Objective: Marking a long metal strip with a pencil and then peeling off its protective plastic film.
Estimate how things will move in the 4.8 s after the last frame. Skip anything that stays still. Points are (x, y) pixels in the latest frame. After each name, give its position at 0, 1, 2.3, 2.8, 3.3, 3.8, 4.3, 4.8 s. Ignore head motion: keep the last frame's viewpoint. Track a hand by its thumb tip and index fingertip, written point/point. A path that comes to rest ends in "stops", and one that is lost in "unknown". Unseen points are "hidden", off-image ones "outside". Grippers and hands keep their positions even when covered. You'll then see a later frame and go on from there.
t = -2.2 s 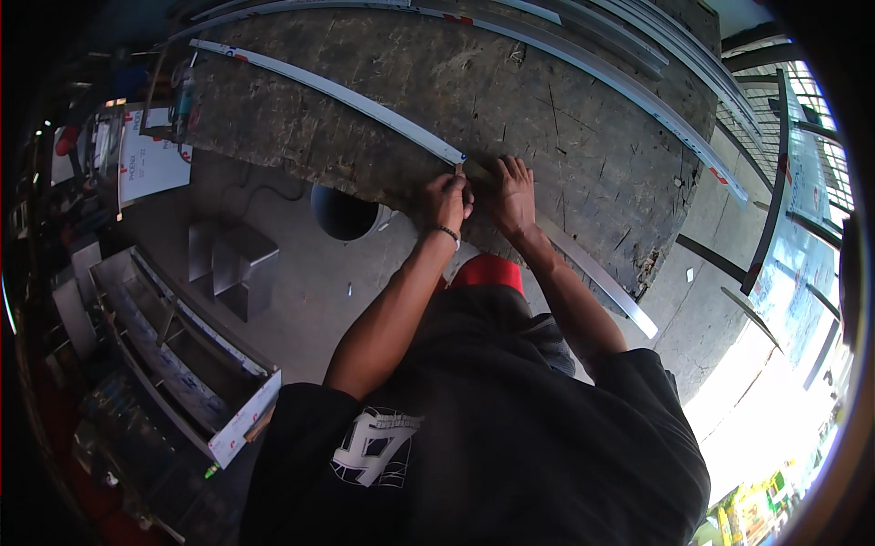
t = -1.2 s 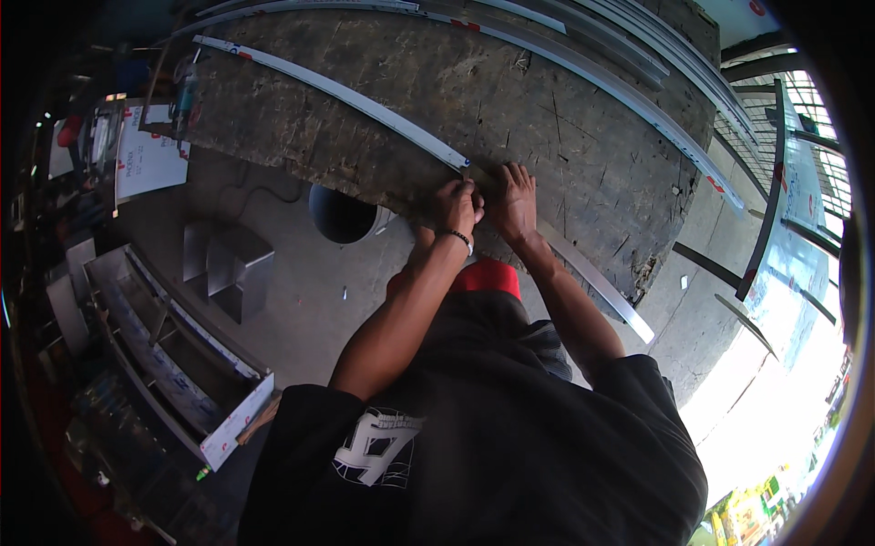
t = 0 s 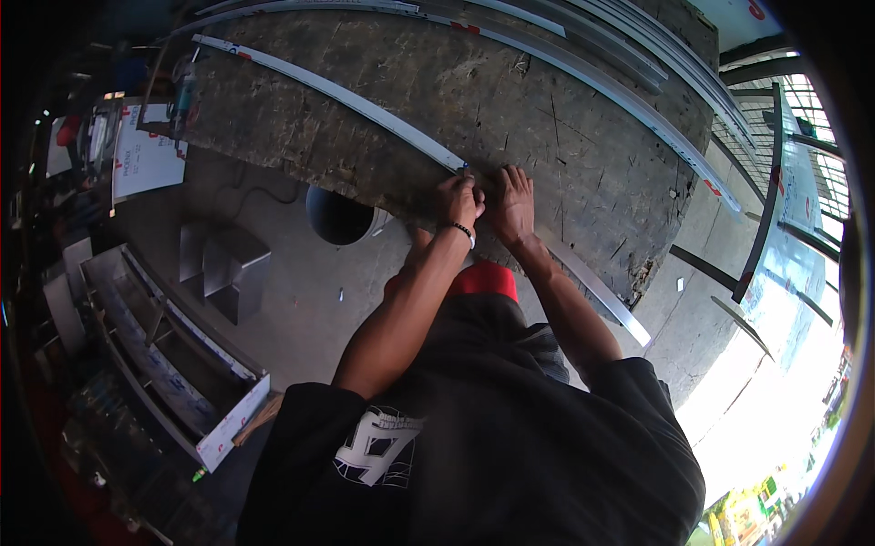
long metal strip with white protective film: (442, 156) (441, 155) (435, 145) (411, 135) (414, 137) (419, 138) (435, 147) (435, 147)
small pencil-like marking tool: (466, 175) (471, 173) (417, 179) (423, 160) (428, 143) (443, 139) hidden hidden
left hand: (473, 170)/(476, 174) (469, 162)/(474, 170) (416, 176)/(425, 170) (463, 154)/(456, 146) (440, 157)/(442, 154) (453, 155)/(449, 153) (423, 185)/(423, 190) (339, 213)/(343, 215)
right hand: (484, 190)/(492, 170) (484, 190)/(492, 170) (471, 160)/(468, 142) (468, 134)/(463, 128) (495, 179)/(497, 172) (494, 189)/(491, 180) (449, 198)/(451, 192) (380, 212)/(382, 204)

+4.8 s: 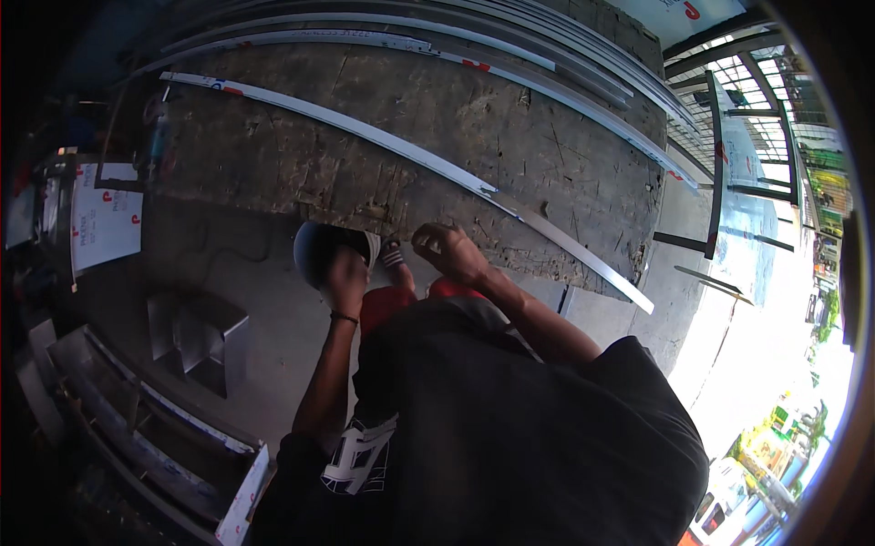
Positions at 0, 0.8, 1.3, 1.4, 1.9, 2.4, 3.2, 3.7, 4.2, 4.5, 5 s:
long metal strip with white protective film: (459, 176) (470, 181) (461, 186) (461, 187) (462, 188) (459, 188) (458, 187) (458, 188) (455, 187) (454, 185) (441, 176)
small pencil-like marking tool: hidden hidden (492, 209) (491, 206) (498, 214) hidden hidden hidden hidden hidden (466, 180)
left hand: (360, 256)/(363, 257) (298, 266)/(297, 262) (492, 209)/(493, 218) (493, 203)/(495, 214) (497, 199)/(499, 210) (491, 193)/(495, 203) (494, 195)/(498, 207) (495, 197)/(498, 209) (493, 196)/(497, 207) (494, 196)/(499, 207) (470, 179)/(471, 195)
right hand: (420, 245)/(419, 238) (517, 204)/(522, 195) (501, 202)/(507, 194) (500, 203)/(505, 195) (502, 207)/(504, 201) stops

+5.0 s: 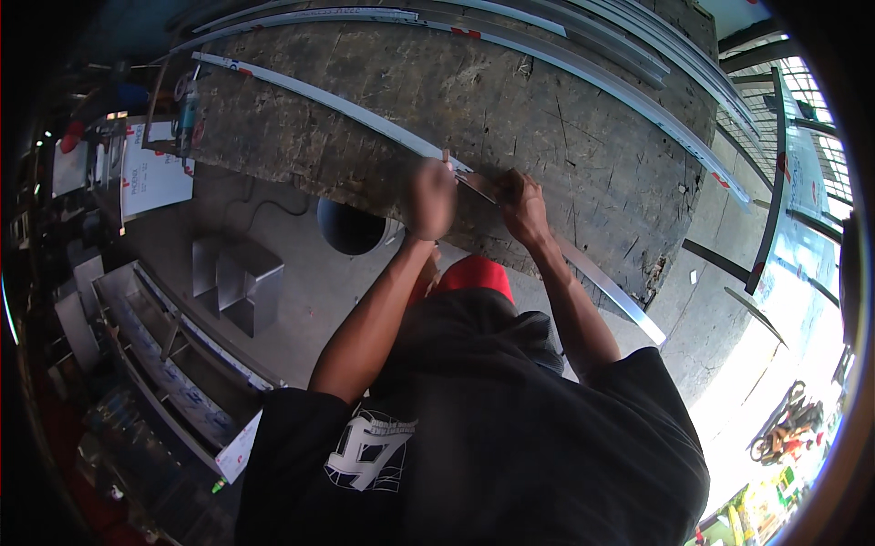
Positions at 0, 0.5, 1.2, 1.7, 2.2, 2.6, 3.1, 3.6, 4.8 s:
small pencil-like marking tool: (446, 157) (457, 167) (478, 171) (469, 168) (473, 169) (459, 163) (424, 155) (323, 233) (317, 228)
left hand: (449, 156)/(452, 174) (465, 170)/(462, 169) (469, 170)/(472, 163) (463, 168)/(461, 162) (469, 172)/(462, 163) (451, 164)/(447, 158) (423, 157)/(416, 156) (328, 231)/(321, 234) (316, 226)/(320, 227)
right hand: (502, 188)/(501, 181) (493, 186)/(495, 180) (496, 189)/(498, 178) (497, 190)/(498, 181) (496, 189)/(500, 182) (495, 191)/(499, 180) (500, 189)/(501, 179) (496, 183)/(503, 172) (475, 166)/(480, 161)

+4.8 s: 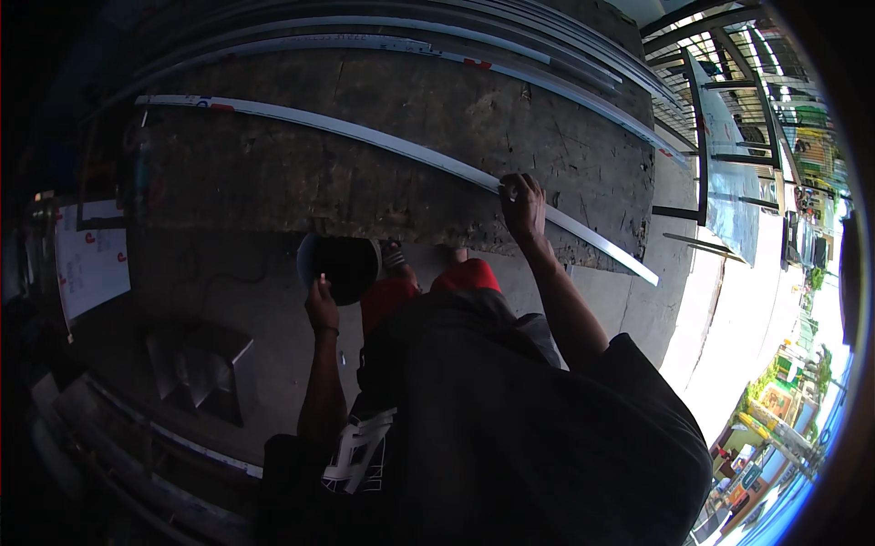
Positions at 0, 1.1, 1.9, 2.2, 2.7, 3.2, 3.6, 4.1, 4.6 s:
small pencil-like marking tool: (323, 278) (472, 200) stops
left hand: (323, 276)/(324, 278) (472, 199)/(474, 215) (470, 201)/(472, 216) (476, 199)/(478, 215) stops
right hand: (503, 184)/(505, 179) (500, 199)/(502, 187) stops

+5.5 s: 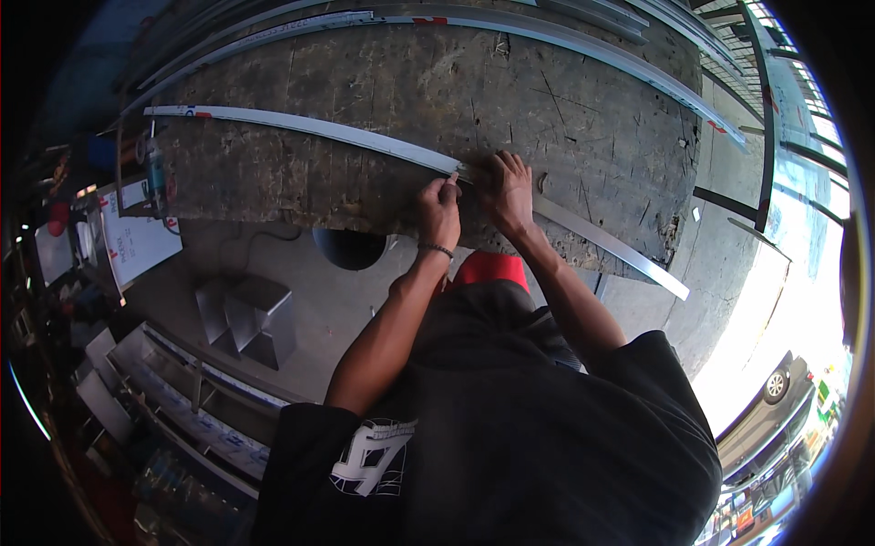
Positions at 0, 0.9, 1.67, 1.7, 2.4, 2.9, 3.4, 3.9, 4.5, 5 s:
small pencil-like marking tool: (453, 179) (408, 202) (418, 201) (420, 201) (423, 204) (449, 183) (452, 178) stops
left hand: (451, 173)/(455, 189) (407, 199)/(414, 213) (414, 198)/(423, 216) (416, 198)/(425, 217) (418, 203)/(425, 220) (447, 179)/(449, 195) (454, 169)/(452, 186) stops
right hand: (478, 174)/(483, 162) (464, 169)/(467, 164) (469, 172)/(471, 164) (467, 172)/(470, 165) (462, 172)/(466, 159) (479, 169)/(484, 156) stops

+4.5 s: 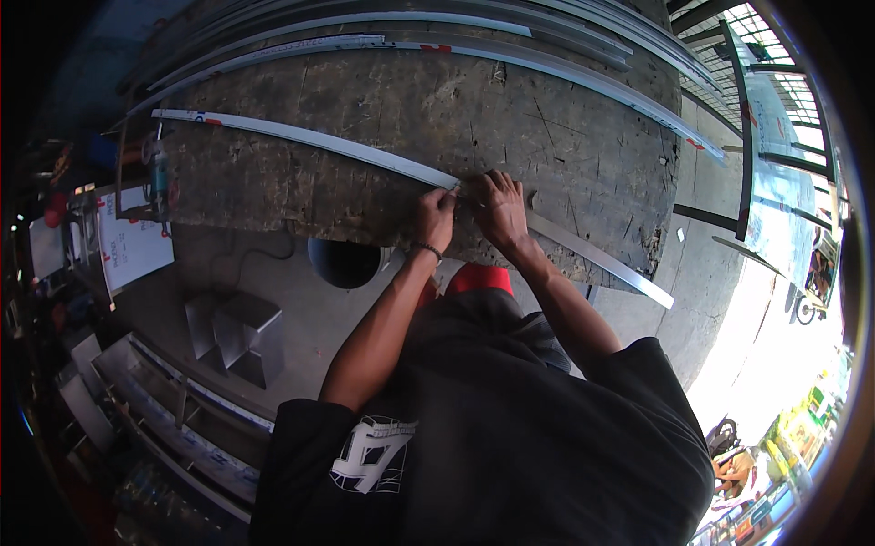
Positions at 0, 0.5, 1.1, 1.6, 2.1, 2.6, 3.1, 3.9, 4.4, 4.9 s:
small pencil-like marking tool: (451, 194) (447, 194) (440, 202) (448, 187) (425, 234) (345, 281) (328, 269) (430, 204) (444, 199) (443, 198)
left hand: (454, 187)/(454, 200) (449, 187)/(449, 202) (435, 198)/(434, 214) (445, 181)/(444, 183) (427, 241)/(431, 248) (347, 273)/(342, 276) (332, 262)/(328, 263) (435, 212)/(439, 214) (445, 196)/(448, 205) (444, 193)/(446, 205)
right hand: (471, 199)/(475, 177) (471, 194)/(473, 175) (472, 187)/(467, 178) (502, 218)/(502, 209) (436, 249)/(436, 239) (493, 214)/(494, 205) (458, 184)/(455, 175) (462, 180)/(460, 167) (464, 189)/(464, 170) (462, 190)/(464, 172)

